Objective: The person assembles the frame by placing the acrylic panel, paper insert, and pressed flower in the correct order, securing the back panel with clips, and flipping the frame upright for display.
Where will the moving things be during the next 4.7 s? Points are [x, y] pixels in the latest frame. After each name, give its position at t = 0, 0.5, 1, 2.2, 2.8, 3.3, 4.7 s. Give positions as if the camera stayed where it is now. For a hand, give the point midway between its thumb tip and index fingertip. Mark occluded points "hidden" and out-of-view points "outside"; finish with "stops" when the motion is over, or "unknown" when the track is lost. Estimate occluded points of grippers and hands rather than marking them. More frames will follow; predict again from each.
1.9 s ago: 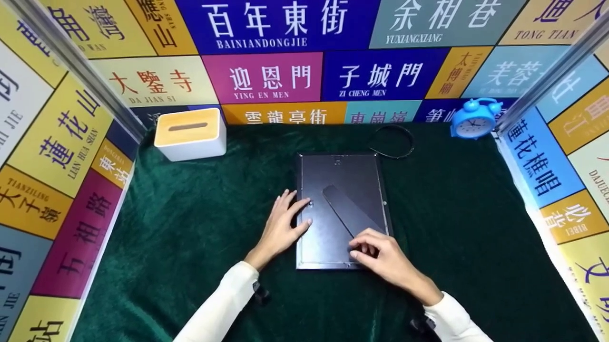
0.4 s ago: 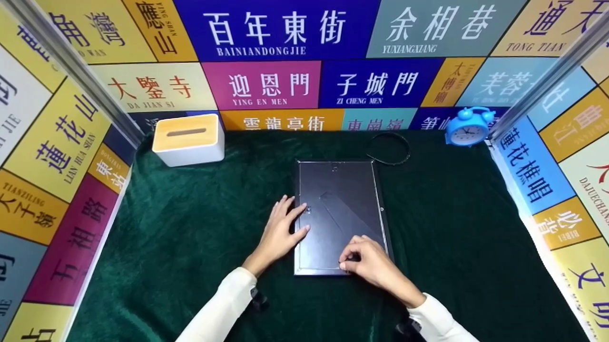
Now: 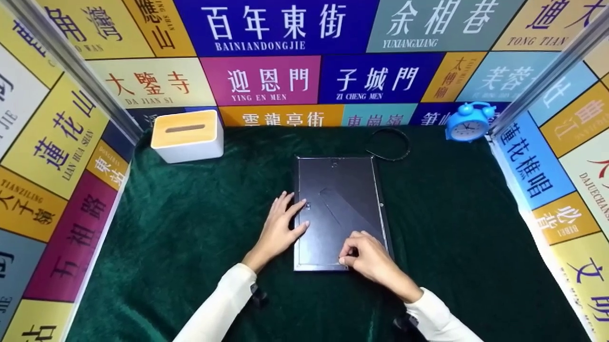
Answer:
right hand: [347, 255] [374, 226] [389, 217] [385, 220] [386, 222] [387, 222] [389, 186]

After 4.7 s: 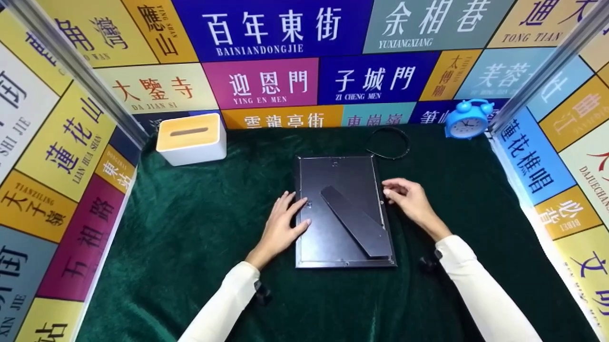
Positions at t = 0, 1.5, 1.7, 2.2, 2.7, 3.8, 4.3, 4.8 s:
right hand: [389, 184] [380, 172] stops

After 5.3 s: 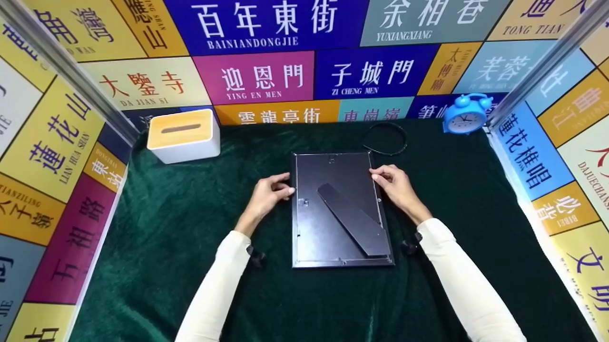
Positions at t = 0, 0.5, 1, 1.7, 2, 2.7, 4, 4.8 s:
right hand: [378, 171] [378, 171] [377, 171] [377, 171] [377, 171] [377, 168] [335, 161] [333, 162]

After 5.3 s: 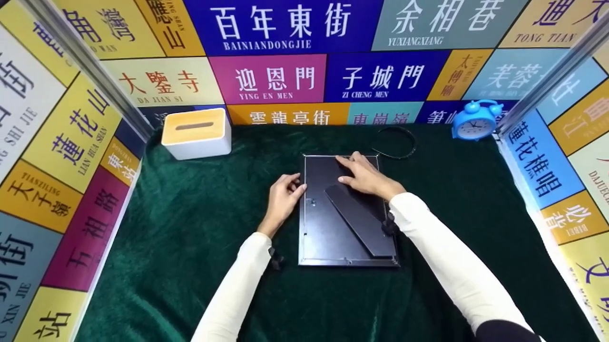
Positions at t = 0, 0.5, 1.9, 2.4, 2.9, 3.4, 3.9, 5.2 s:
black picture frame with pressed flowers: [345, 208] [345, 208] [345, 208] [345, 208] [345, 208] [345, 208] [346, 209] [373, 144]
left hand: [309, 176] [290, 174] [264, 198] [304, 198] [309, 175] [308, 164] [311, 165] [347, 136]
right hand: [344, 163] [380, 173] [432, 196] [362, 210] [360, 213] [360, 213] [363, 210] [400, 192]

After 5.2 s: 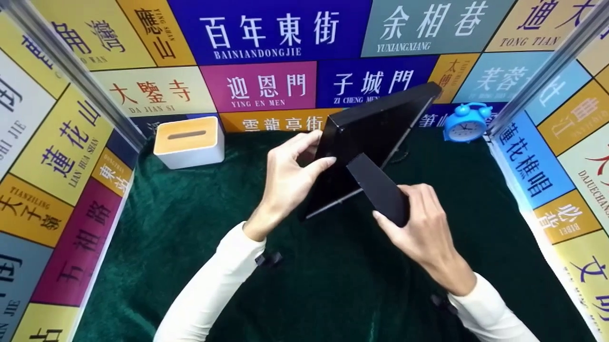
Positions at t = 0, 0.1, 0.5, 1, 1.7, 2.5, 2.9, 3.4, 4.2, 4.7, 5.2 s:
black picture frame with pressed flowers: [364, 149] [359, 147] [344, 150] [329, 161] [327, 168] [325, 170] [324, 170] [325, 169] [324, 171] [320, 175] [324, 187]
left hand: [337, 142] [334, 143] [329, 160] [335, 188] [344, 201] [304, 148] [312, 140] [322, 140] [309, 145] [287, 159] [282, 182]
right hand: [392, 196] [386, 193] [362, 188] [353, 190] [360, 190] [370, 188] [362, 186] [361, 190] [373, 179] [391, 156] [399, 144]

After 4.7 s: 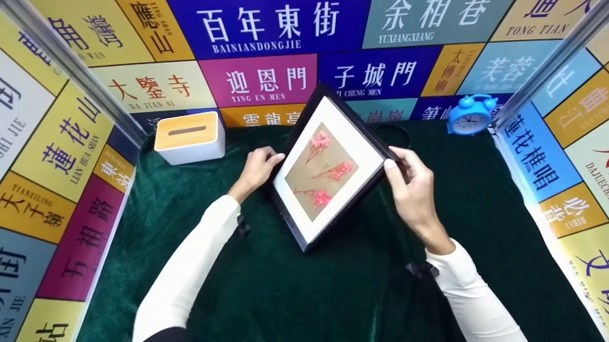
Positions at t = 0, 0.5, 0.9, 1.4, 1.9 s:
black picture frame with pressed flowers: [322, 170] [325, 182] [328, 186] [331, 189] [333, 193]
left hand: [287, 154] [283, 177] [281, 189] [287, 208] [291, 216]
right hand: [393, 151] [400, 138] [398, 132] [391, 118] [394, 116]

